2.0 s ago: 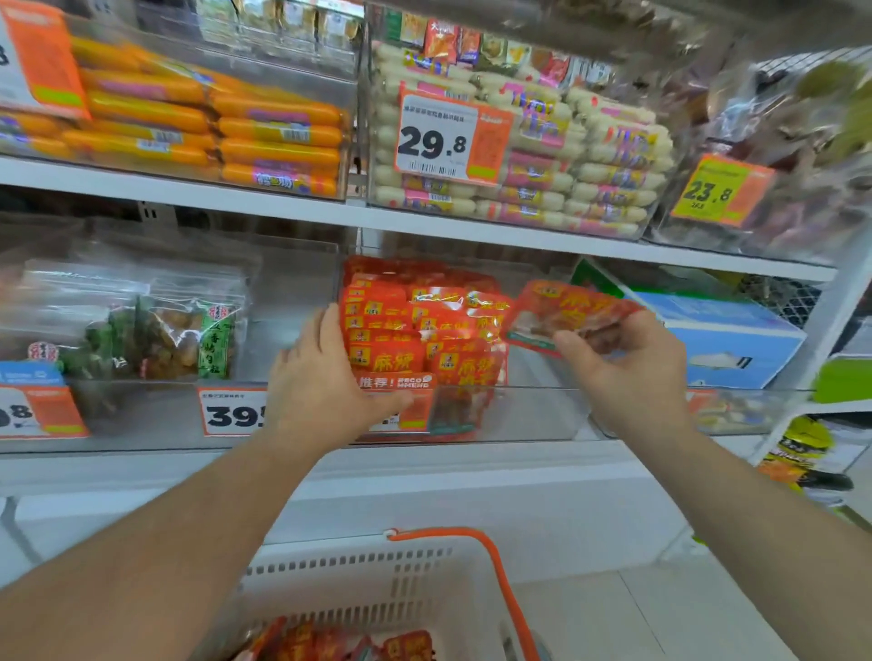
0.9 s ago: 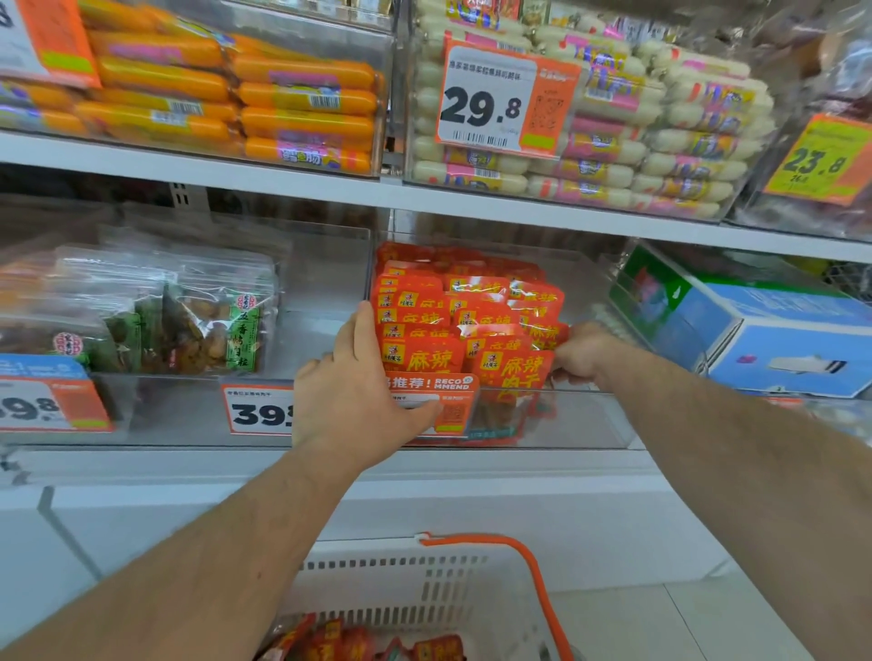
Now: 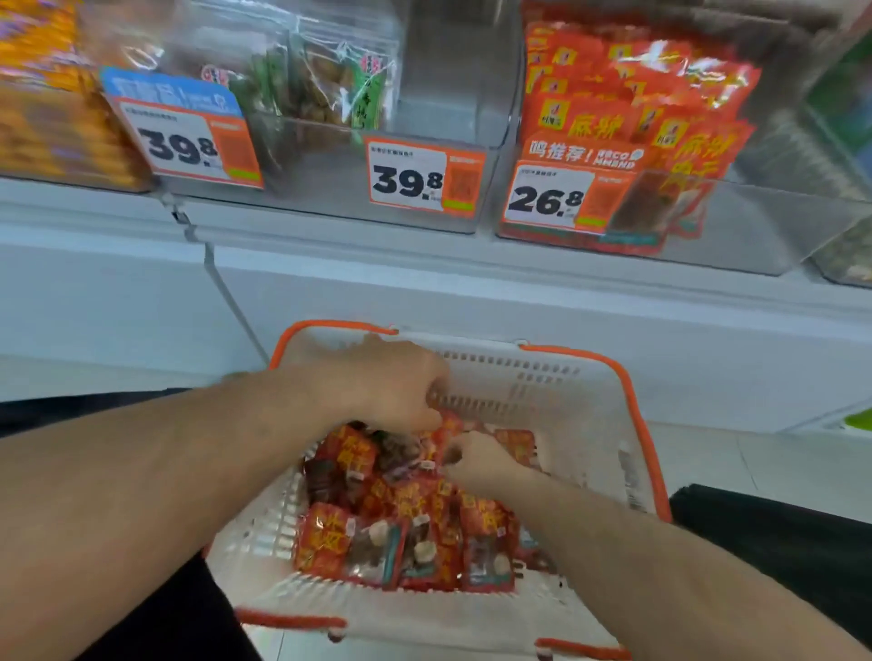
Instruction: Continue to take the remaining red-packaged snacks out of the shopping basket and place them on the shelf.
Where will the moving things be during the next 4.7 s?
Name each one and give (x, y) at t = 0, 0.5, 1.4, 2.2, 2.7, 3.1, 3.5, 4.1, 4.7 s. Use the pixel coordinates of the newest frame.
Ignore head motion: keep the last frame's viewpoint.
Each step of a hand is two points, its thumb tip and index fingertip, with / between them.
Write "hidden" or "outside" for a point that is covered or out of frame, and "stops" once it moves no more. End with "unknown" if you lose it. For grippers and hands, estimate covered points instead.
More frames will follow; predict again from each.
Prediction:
red snack packet: hidden hidden (537, 307) (834, 88) (707, 184) (693, 189) (716, 199) stops
red snack packet: hidden hidden hidden hidden hidden hidden hidden (416, 517) (466, 475)
left hand: (442, 414)/(440, 395) (441, 424)/(434, 407) (537, 272)/(533, 267) (605, 177)/(526, 53) (601, 179)/(523, 56) (605, 185)/(531, 65) (568, 301)/(565, 232) (449, 434)/(442, 424) (454, 418)/(449, 405)
right hand: (445, 468)/(451, 477) (387, 525)/(400, 522) (580, 309)/(594, 267) (839, 82)/(859, 67) (715, 174)/(714, 180) (726, 166)/(733, 175) (626, 217)/(627, 198) (413, 504)/(432, 505) (463, 480)/(474, 467)

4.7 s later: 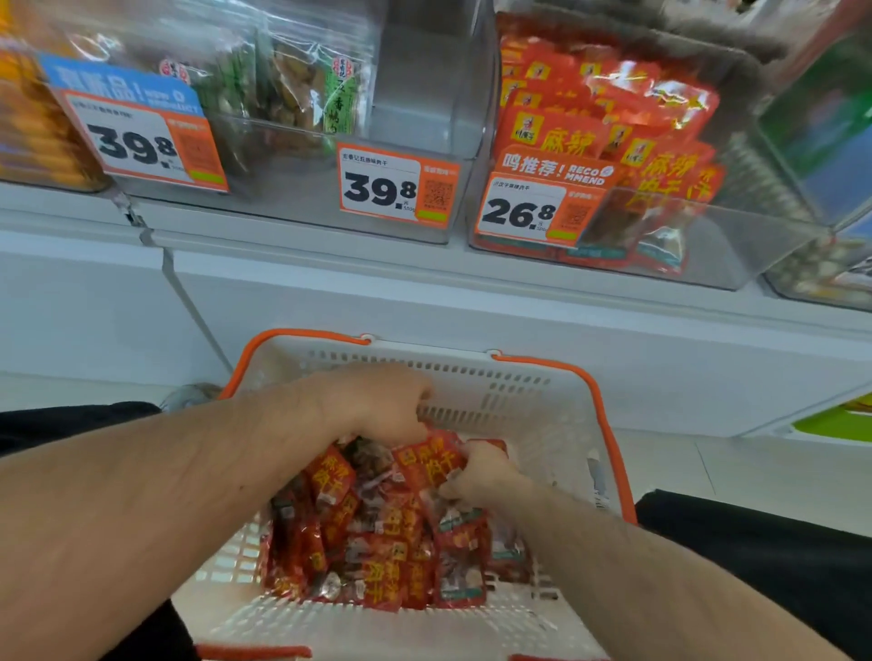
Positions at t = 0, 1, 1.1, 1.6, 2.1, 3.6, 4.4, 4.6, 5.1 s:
red snack packet: (441, 484) (654, 211) (756, 138) (718, 160) (677, 209) (714, 204) stops
red snack packet: hidden hidden hidden hidden hidden (441, 468) (565, 315) (639, 250) (812, 108)
left hand: (430, 429)/(424, 415) (657, 164)/(646, 136) (632, 156)/(593, 68) (558, 196)/(492, 120) (558, 197)/(491, 124) (417, 422)/(424, 407) (542, 327)/(556, 304) (612, 274)/(627, 227) (558, 201)/(497, 67)
right hand: (438, 490)/(450, 477) (667, 225)/(678, 203) (782, 144)/(806, 130) (724, 170)/(735, 179) (705, 202)/(710, 207) (459, 452)/(455, 444) (598, 248)/(613, 246) (651, 234)/(664, 214) (821, 93)/(831, 87)

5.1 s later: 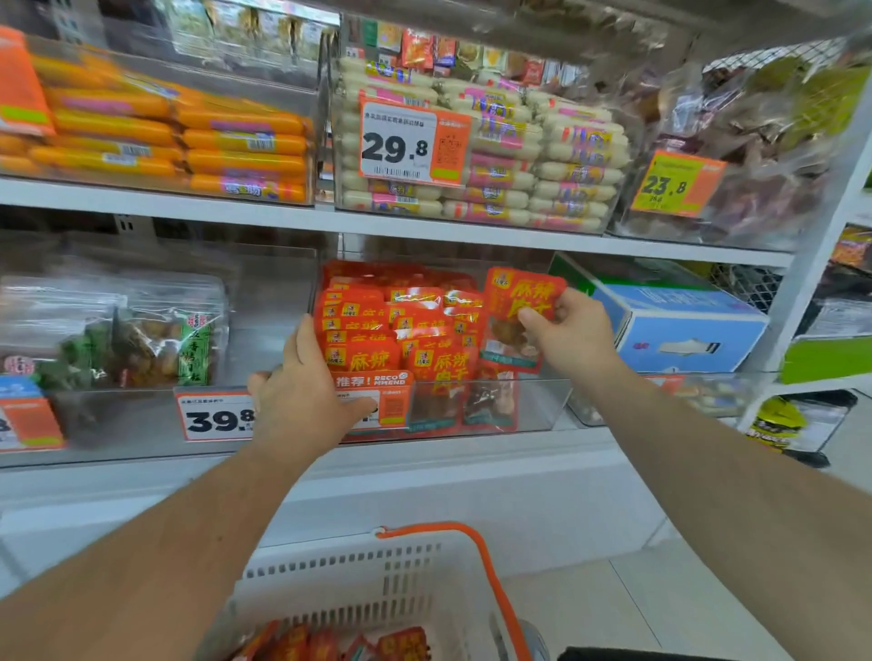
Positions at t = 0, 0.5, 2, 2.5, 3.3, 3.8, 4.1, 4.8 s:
red snack packet: (518, 319) (495, 374) (494, 380) (494, 380) hidden hidden hidden hidden
red snack packet: hidden hidden outside (368, 622) (440, 375) (509, 337) (494, 374) (487, 387)
left hand: (377, 399)/(310, 318) (376, 402)/(313, 323) outside/(293, 647) outside/(325, 616) (445, 392)/(435, 357) (413, 374)/(332, 289) (413, 379)/(341, 299) (468, 303)/(484, 319)
right hand: (521, 309)/(525, 306) (494, 359)/(506, 368) outside (364, 548)/(341, 564) (451, 353)/(449, 345) (521, 313)/(524, 317) (494, 357)/(497, 349) (490, 383)/(495, 363)

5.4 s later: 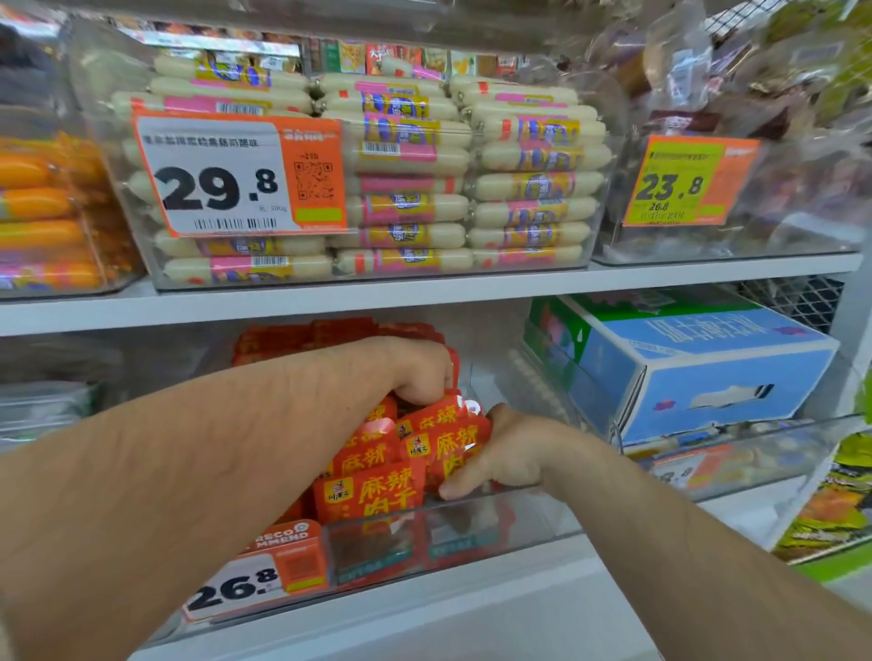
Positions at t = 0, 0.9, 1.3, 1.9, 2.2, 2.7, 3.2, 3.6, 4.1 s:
red snack packet: (456, 477) (449, 439) (445, 441) (454, 458) (452, 455) (454, 458) (465, 468) stops
left hand: (433, 390)/(440, 400) (461, 369)/(468, 346) (446, 394)/(457, 369) (439, 444)/(453, 364) (435, 445)/(431, 352) (449, 411)/(447, 348) outside outside outside
right hand: (439, 499)/(461, 456) (446, 471)/(460, 427) (434, 470)/(440, 424) (429, 510)/(445, 423) (451, 494)/(446, 436) (446, 456)/(478, 428) outside outside outside

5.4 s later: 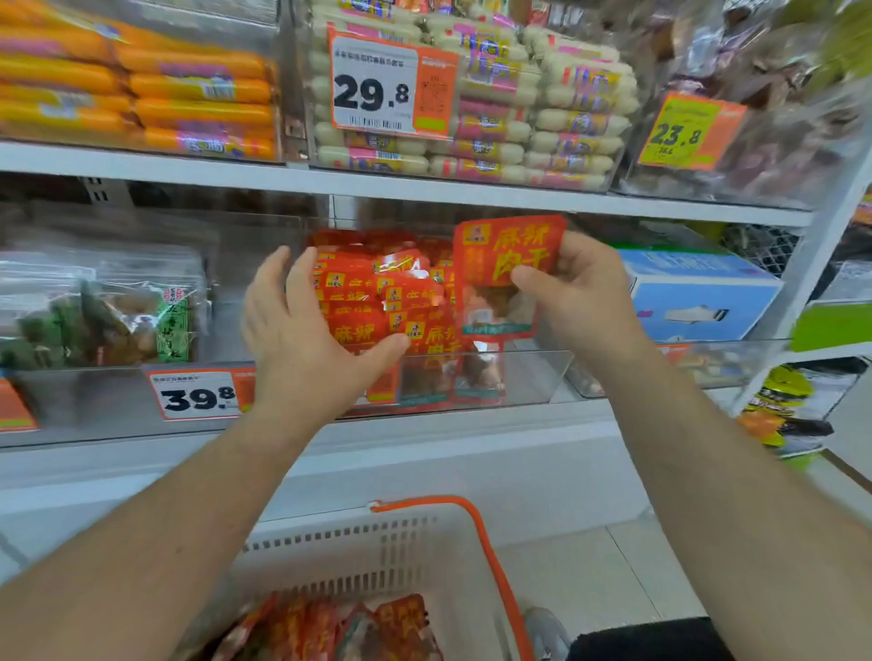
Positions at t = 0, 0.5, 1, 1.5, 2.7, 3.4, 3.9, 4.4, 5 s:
red snack packet: (501, 275) (490, 342) (490, 347) (487, 349) (487, 349) (487, 349) (487, 349) hidden hidden
red snack packet: hidden hidden hidden outside (352, 583) (374, 437) (527, 259) (492, 349) (497, 348)
left hand: (404, 329)/(312, 254) (393, 356)/(296, 277) (380, 356)/(302, 276) (351, 549)/(360, 514) (329, 546)/(323, 551) (382, 471)/(376, 427) (388, 361)/(298, 277) (378, 372)/(301, 287) (372, 395)/(337, 320)
right hand: (505, 273)/(505, 250) (504, 325)/(509, 331) (522, 328)/(512, 332) (375, 464)/(372, 448) (367, 557)/(345, 564) (399, 400)/(397, 389) (549, 233)/(557, 238) (516, 309)/(511, 308) (531, 323)/(535, 314)

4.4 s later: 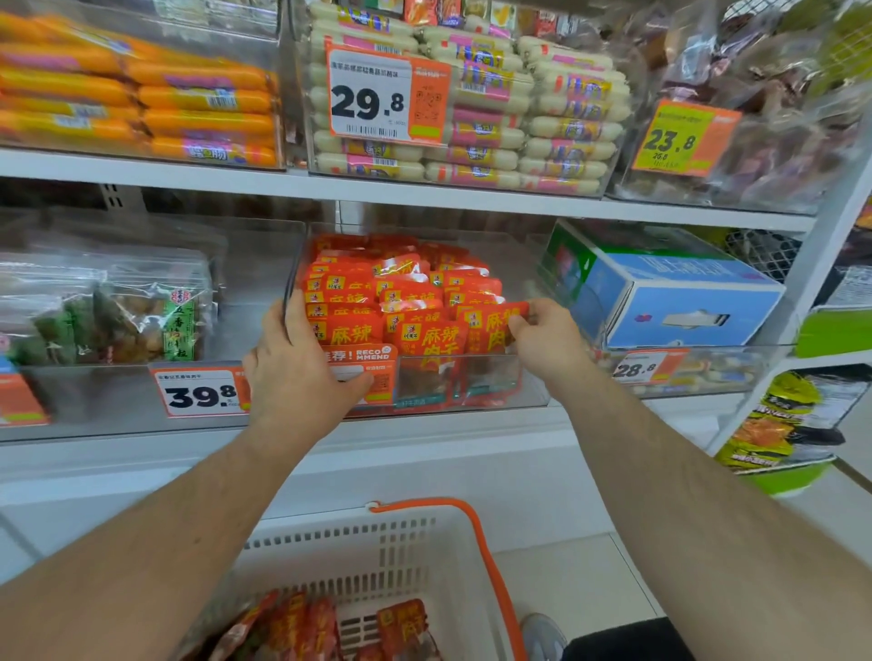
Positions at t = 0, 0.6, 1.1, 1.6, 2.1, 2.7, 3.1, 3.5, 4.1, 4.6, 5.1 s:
red snack packet: (406, 631) (406, 631) (406, 631) (405, 639) (382, 627) (374, 436) (446, 310) (511, 309) (487, 354) (492, 353) (496, 347)
left hand: (374, 373)/(300, 289) (366, 395)/(332, 321) (305, 607)/(313, 603) (310, 648)/(317, 629) (321, 637)/(325, 570) (374, 457)/(379, 432) (400, 366)/(335, 288) (366, 372)/(285, 312) (363, 370)/(289, 307) (359, 372)/(289, 307) (360, 519)/(368, 478)
right hand: (512, 312)/(507, 312) (526, 326)/(531, 318) (360, 607)/(349, 602) outside (375, 597)/(380, 600) (391, 395)/(396, 389) (478, 287)/(479, 287) (530, 281)/(531, 283) (515, 327)/(503, 314) (521, 327)/(507, 313) (435, 417)/(423, 393)

